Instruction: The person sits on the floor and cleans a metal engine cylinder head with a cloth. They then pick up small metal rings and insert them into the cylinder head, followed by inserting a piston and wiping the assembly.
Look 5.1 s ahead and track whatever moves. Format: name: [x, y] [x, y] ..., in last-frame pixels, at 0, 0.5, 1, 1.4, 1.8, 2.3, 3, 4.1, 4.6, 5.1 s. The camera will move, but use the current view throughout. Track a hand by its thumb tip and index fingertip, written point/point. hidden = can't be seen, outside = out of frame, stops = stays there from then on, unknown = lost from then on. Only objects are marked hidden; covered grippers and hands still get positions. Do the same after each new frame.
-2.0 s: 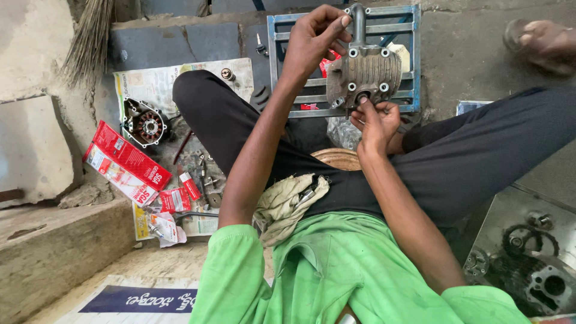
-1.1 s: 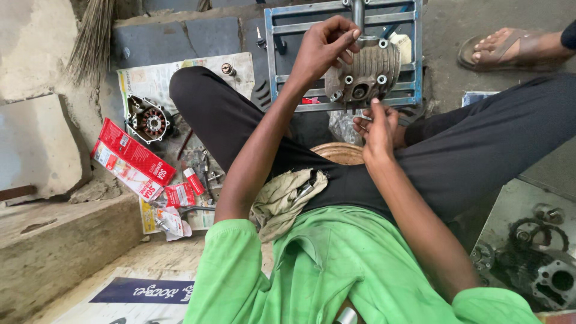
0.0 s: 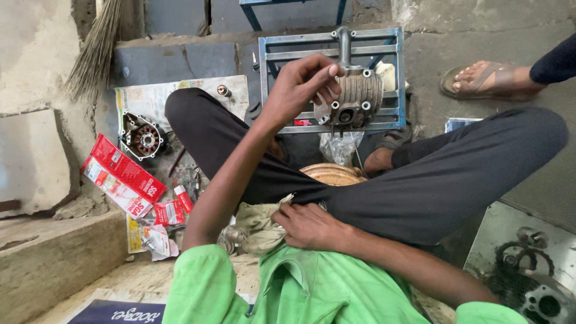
beige cloth rag: [261, 227] [266, 225] [345, 150] [337, 154] [328, 172] [333, 172] [357, 153] [392, 132] [389, 126] [349, 139]
metal socket tube: hidden hidden hidden hidden hidden hidden hidden [349, 134] [321, 120] [355, 95]
left hand: [331, 68]/[340, 75] [314, 126]/[315, 123] [324, 144]/[327, 124] [310, 121]/[328, 130] [316, 147]/[325, 160] [316, 163]/[332, 152] [311, 111]/[315, 139] [378, 143]/[372, 120] [358, 115]/[355, 112] [395, 102]/[385, 92]
right hand: [288, 235]/[280, 219] [289, 236]/[288, 217] [352, 162]/[342, 155] [346, 164]/[338, 164] [336, 180]/[336, 185] [344, 176]/[336, 182] [398, 139]/[381, 126] [407, 141]/[404, 109] [443, 122]/[439, 131] [403, 100]/[407, 78]

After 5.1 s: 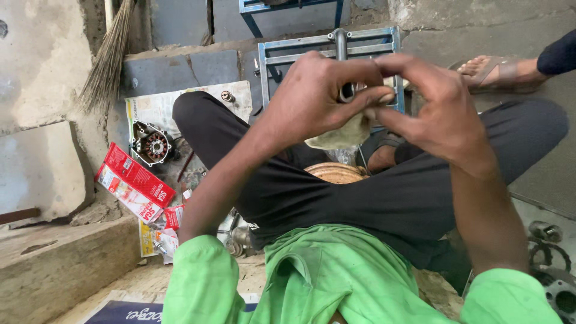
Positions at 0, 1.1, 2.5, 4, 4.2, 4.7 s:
beige cloth rag: [344, 133] [314, 172] [233, 148] [241, 144] [259, 155] [333, 151]
metal socket tube: [347, 91] [216, 178] [281, 146] hidden hidden hidden
left hand: [382, 94]/[372, 85] [234, 178]/[234, 165] [225, 168]/[209, 160] [263, 165]/[259, 152] [308, 221]/[295, 195] [331, 179]/[335, 128]
right hand: [390, 92]/[394, 71] [400, 167]/[386, 152] [276, 159]/[277, 152] [263, 157]/[257, 149] [292, 148]/[275, 142] [361, 128]/[323, 116]

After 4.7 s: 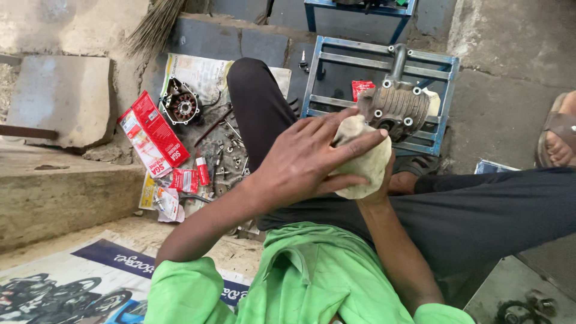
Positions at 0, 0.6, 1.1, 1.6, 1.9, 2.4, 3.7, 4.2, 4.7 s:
beige cloth rag: [364, 157] [380, 148] [375, 152] [404, 168] [421, 173] [462, 139] [408, 183] [416, 179] [410, 190]
left hand: [359, 182]/[382, 134] [362, 188]/[392, 147] [362, 189]/[386, 159] [386, 202]/[408, 198] [397, 187]/[404, 191] [430, 158]/[405, 134] [398, 210]/[376, 203] [405, 200]/[427, 157] [382, 206]/[389, 192]
right hand: [394, 145]/[360, 123] [375, 164]/[387, 134] [400, 170]/[401, 141] [386, 193]/[391, 191] [401, 170]/[405, 177] [431, 146]/[433, 163] [421, 174]/[432, 174] [403, 193]/[410, 194] [422, 204]/[421, 179]

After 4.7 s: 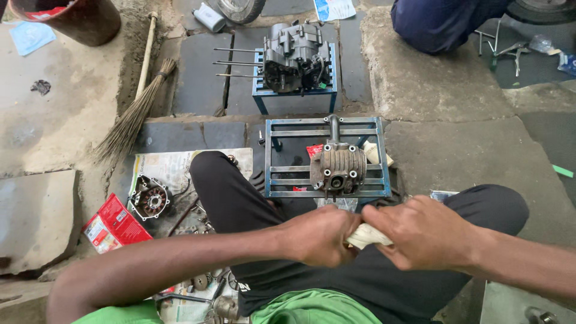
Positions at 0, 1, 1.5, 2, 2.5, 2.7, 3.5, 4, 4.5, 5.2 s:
beige cloth rag: [367, 236] [366, 224] [368, 260] [360, 280] [362, 248] [350, 268] [362, 249] [358, 241] [354, 278] [354, 233]
left hand: [349, 256]/[350, 242] [355, 246]/[356, 231] [360, 274]/[362, 243] [349, 308]/[342, 297] [351, 274]/[347, 250] [351, 281]/[356, 272] [333, 253]/[328, 242] [336, 244]/[331, 236] [350, 298]/[340, 303] [331, 241]/[329, 230]
right hand: [381, 246]/[372, 223] [381, 239]/[375, 223] [380, 280]/[382, 271] [369, 289]/[363, 266] [363, 263]/[381, 251] [366, 279]/[357, 253] [376, 275]/[365, 226] [348, 260]/[332, 235] [354, 295]/[346, 270] [350, 247]/[348, 225]

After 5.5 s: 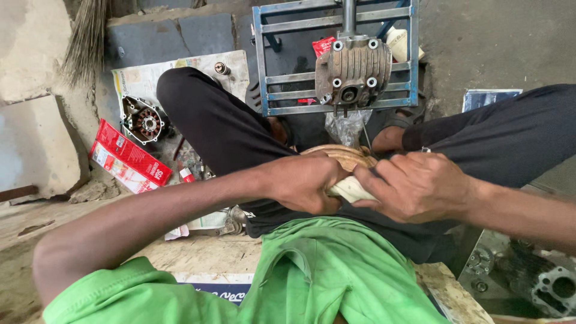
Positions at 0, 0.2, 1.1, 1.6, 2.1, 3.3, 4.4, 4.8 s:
beige cloth rag: [353, 189] [355, 212] [392, 95] [381, 85] [343, 71] [341, 92] [342, 91] [339, 74]
left hand: [336, 206]/[339, 197] [335, 221]/[335, 215] outside [358, 133]/[336, 124] [331, 96]/[339, 64] outside outside outside
right hand: [360, 203]/[361, 169] [358, 233]/[359, 195] [404, 89]/[400, 91] [400, 20]/[390, 5] [362, 59]/[364, 65] [345, 97]/[350, 110] [347, 96]/[352, 104] [342, 69]/[352, 75]

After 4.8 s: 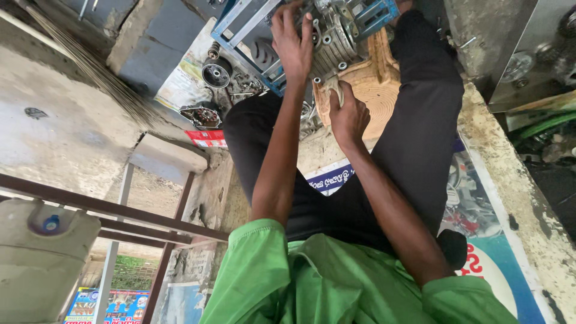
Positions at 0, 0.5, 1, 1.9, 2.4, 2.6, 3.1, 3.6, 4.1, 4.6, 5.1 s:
beige cloth rag: [333, 92] [326, 89] [328, 89] [336, 98] [369, 120] [359, 126] [376, 155] [360, 210] [305, 234] [281, 291] [361, 289]
left hand: [311, 9]/outside [322, 12]/[316, 2] [322, 12]/[317, 2] [321, 12]/[307, 4] unknown
right hand: [333, 91]/[340, 82] [332, 85]/[337, 88] [330, 81]/[335, 88] [338, 103]/[342, 106] [376, 130]/[373, 115] [379, 141]/[371, 119] [402, 130]/[403, 110] [366, 237]/[367, 202] [326, 229]/[330, 234] [341, 231]/[353, 240] [336, 282]/[331, 267]

